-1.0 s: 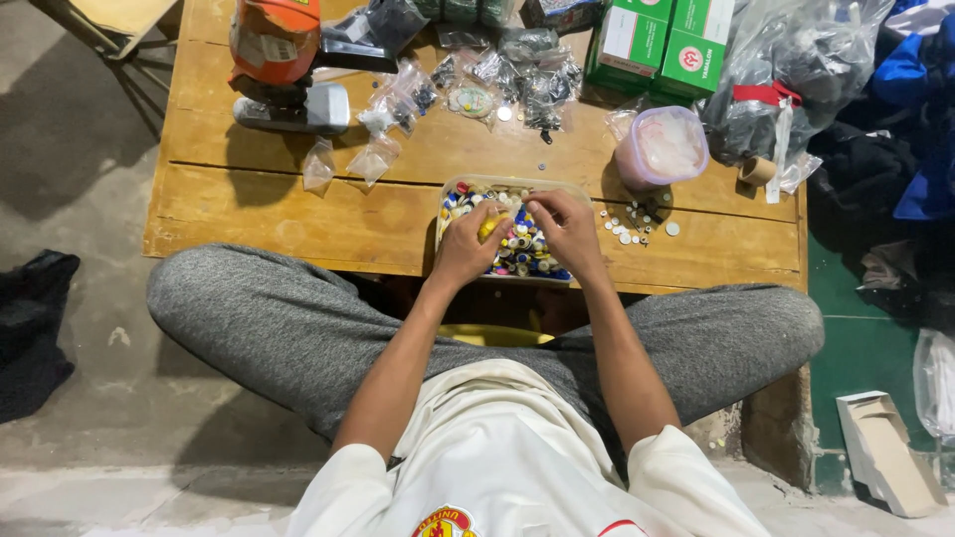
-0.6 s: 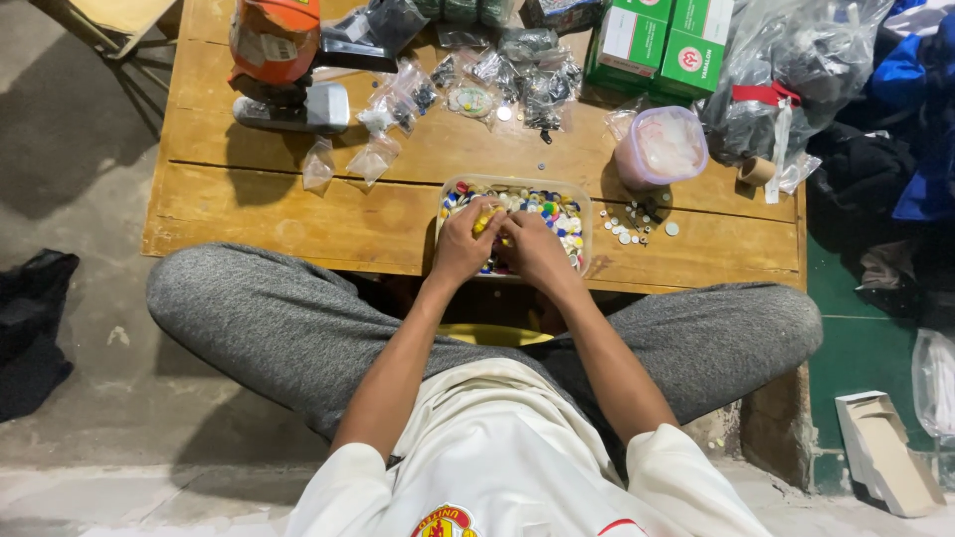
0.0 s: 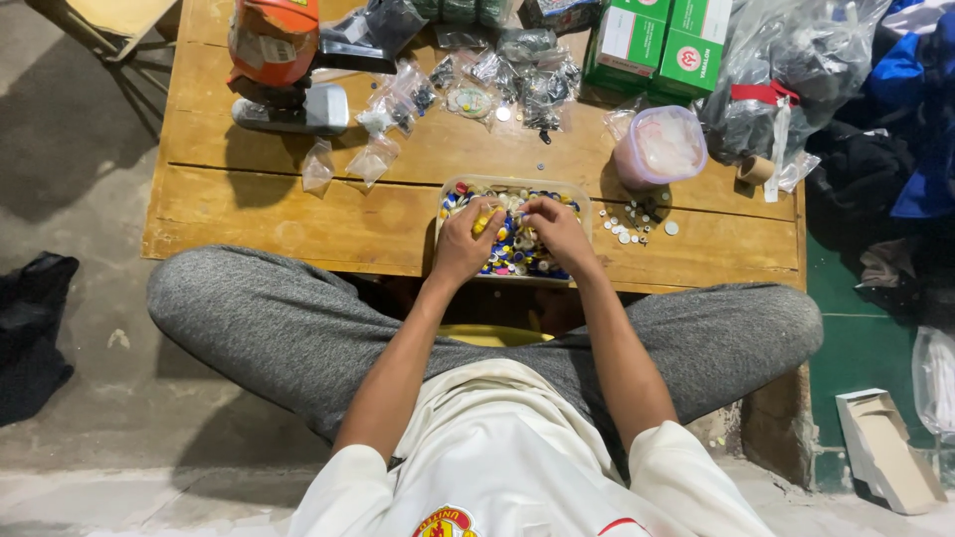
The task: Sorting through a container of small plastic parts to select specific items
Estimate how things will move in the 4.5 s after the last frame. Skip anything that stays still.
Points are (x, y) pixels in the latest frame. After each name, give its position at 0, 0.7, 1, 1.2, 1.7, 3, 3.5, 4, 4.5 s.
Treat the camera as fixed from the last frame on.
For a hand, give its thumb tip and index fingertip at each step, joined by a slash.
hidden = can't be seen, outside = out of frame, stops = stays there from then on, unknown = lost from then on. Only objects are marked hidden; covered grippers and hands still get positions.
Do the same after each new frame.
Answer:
right hand: (525, 219)/(521, 209) (542, 219)/(523, 197) (539, 225)/(522, 198) (536, 221)/(518, 198) (523, 216)/(516, 202) (510, 247)/(506, 230) (532, 212)/(524, 198) (529, 226)/(520, 201) (522, 222)/(517, 205)

